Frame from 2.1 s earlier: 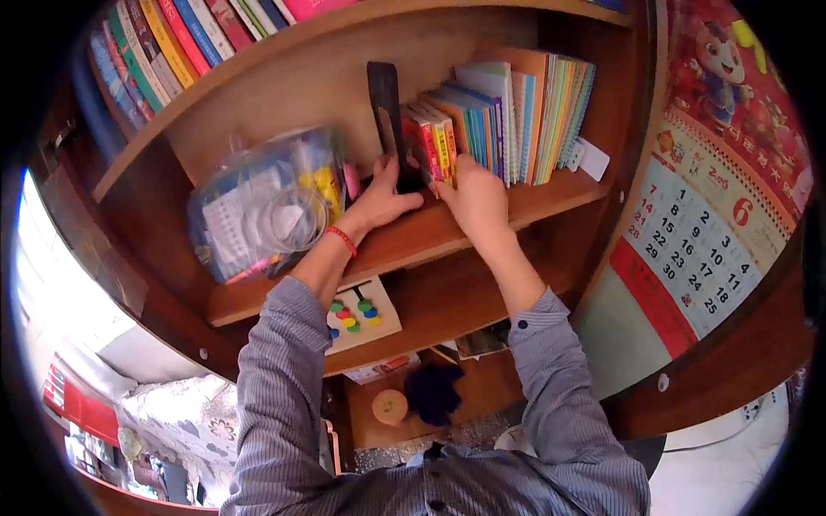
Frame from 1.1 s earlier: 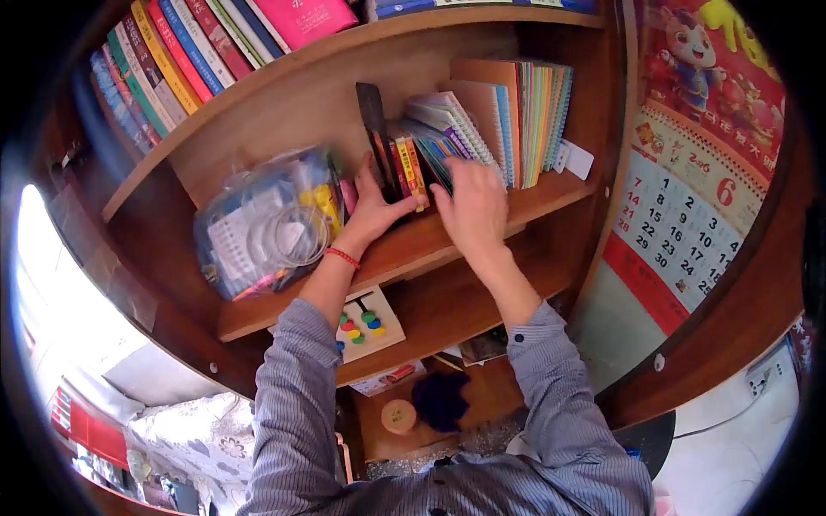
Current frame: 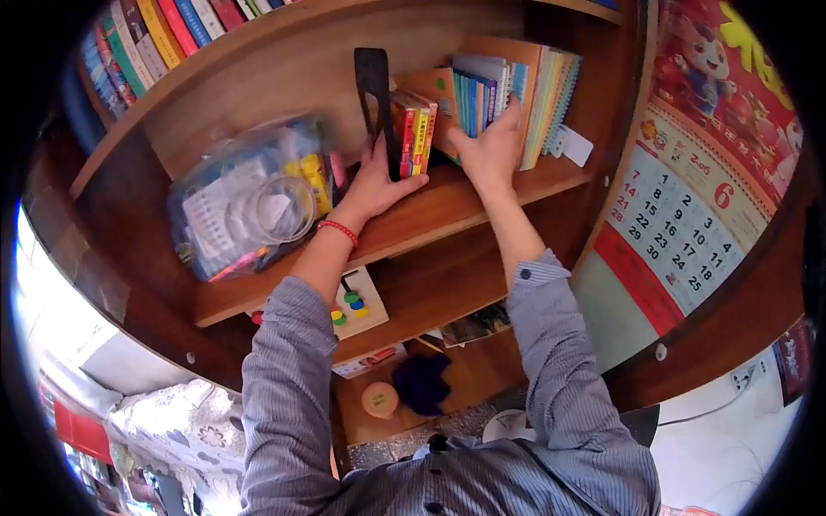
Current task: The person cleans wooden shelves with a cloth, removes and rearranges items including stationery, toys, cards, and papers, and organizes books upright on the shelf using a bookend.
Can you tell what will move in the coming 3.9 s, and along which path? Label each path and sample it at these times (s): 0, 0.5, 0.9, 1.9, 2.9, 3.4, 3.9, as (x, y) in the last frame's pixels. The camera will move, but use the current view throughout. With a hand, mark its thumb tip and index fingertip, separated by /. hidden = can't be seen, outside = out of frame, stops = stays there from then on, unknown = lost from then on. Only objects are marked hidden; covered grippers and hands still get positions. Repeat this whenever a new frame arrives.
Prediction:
right hand: (455, 129)/(518, 98) (467, 115)/(537, 94) (491, 127)/(560, 115) (518, 121)/(523, 120) (478, 115)/(516, 62) (478, 141)/(540, 99) (483, 144)/(553, 133)

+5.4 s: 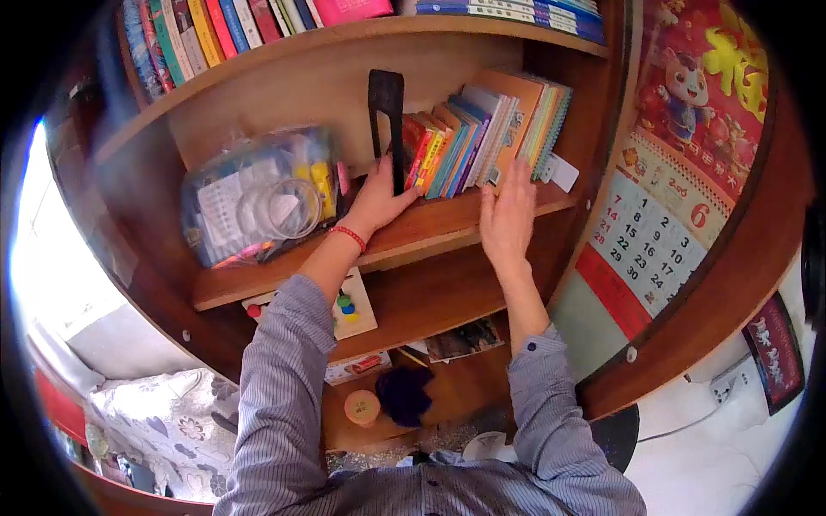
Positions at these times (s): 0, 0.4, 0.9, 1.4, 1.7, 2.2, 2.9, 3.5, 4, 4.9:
black metal bookend: (387, 129) (383, 125) (382, 128) (384, 178) hidden hidden hidden hidden hidden hidden
small red and yellow books: (422, 155) (420, 155) (420, 159) (422, 173) hidden hidden hidden hidden hidden hidden
bunch of thin colorful books and notebooks: (493, 135) (490, 128) (484, 135) (485, 168) hidden hidden hidden hidden hidden hidden
camouflage toy truck: (467, 338) (467, 338) (467, 338) (467, 338) (467, 338) (467, 338) (467, 338) (463, 337) (467, 367) (455, 405)
green toy gun: hidden hidden hidden hidden hidden hidden hidden hidden (467, 334) (426, 353)
left hand: (421, 188)/(395, 153) (415, 186)/(396, 146) (411, 186)/(387, 146) (404, 298)/(399, 262) (400, 438)/(397, 418) (426, 475)/(428, 459) (404, 465)/(406, 450) (391, 501)/(383, 490) (403, 488)/(396, 475) (440, 360)/(437, 364)
right hand: (486, 185)/(516, 161) (444, 137)/(445, 116) (451, 159)/(459, 132) (440, 388)/(436, 378) (448, 446)/(446, 439) (465, 485)/(466, 480) (436, 450)/(454, 431) (461, 342)/(484, 318) (465, 386)/(494, 368) (460, 428)/(484, 404)

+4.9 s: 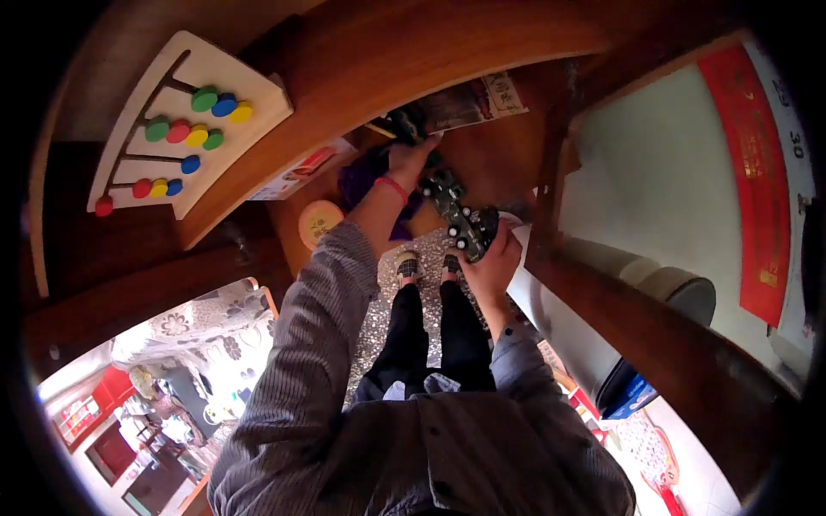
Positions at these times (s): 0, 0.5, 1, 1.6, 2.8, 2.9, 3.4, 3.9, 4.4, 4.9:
camouflage toy truck: (458, 215) (476, 218) (421, 271) (361, 399) (240, 379) (230, 381) (227, 372) (223, 364) (220, 355) (220, 355)
green toy gun: (407, 126) (409, 135) (390, 288) (363, 404) (225, 411) (227, 407) (239, 385) stops
left hand: (431, 136)/(426, 140) (432, 150)/(426, 145) (402, 328)/(403, 316) (354, 416)/(375, 404) (228, 391)/(235, 388) (225, 376)/(230, 372) (298, 369)/(289, 363) (388, 380)/(379, 368) (395, 378)/(386, 370) (364, 359)/(380, 353)
right hand: (466, 251)/(503, 218) (472, 259)/(514, 231) (436, 311)/(470, 263) (382, 413)/(353, 376) (370, 372)/(365, 352) (379, 364)/(376, 345) (403, 336)/(406, 329) (478, 90)/(486, 73) (481, 72)/(486, 62) (369, 362)/(377, 350)

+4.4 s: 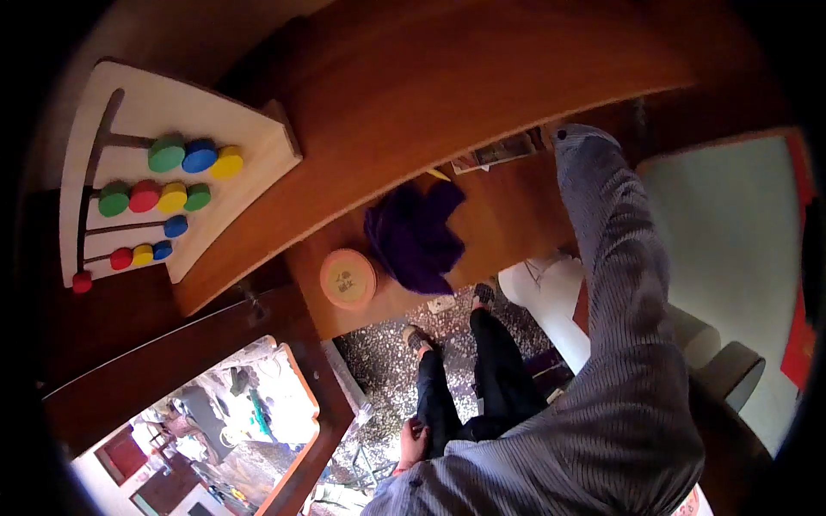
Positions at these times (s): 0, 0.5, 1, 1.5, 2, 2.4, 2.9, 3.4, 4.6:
brown magazine: (497, 151) (497, 151) (497, 151) (497, 151) (530, 126) (499, 279) (493, 475) (553, 468) hidden
folded white paper: (434, 138) (434, 138) (434, 138) (434, 138) (434, 138) (434, 138) (434, 138) (434, 138) (473, 152)
left hand: (427, 427)/(417, 418) (396, 418)/(413, 409) (328, 438)/(341, 433) (346, 420)/(357, 413) (388, 424)/(389, 417) (378, 384)/(397, 365) (427, 418)/(430, 409) (433, 431)/(435, 421) (385, 287)/(337, 254)
right hand: (527, 91)/(532, 78) (401, 419)/(409, 405) (408, 422)/(409, 407) (493, 243)/(488, 235) (507, 128)/(496, 128) (513, 284)/(514, 272) (496, 459)/(493, 444) (536, 484)/(537, 479) (410, 146)/(404, 125)

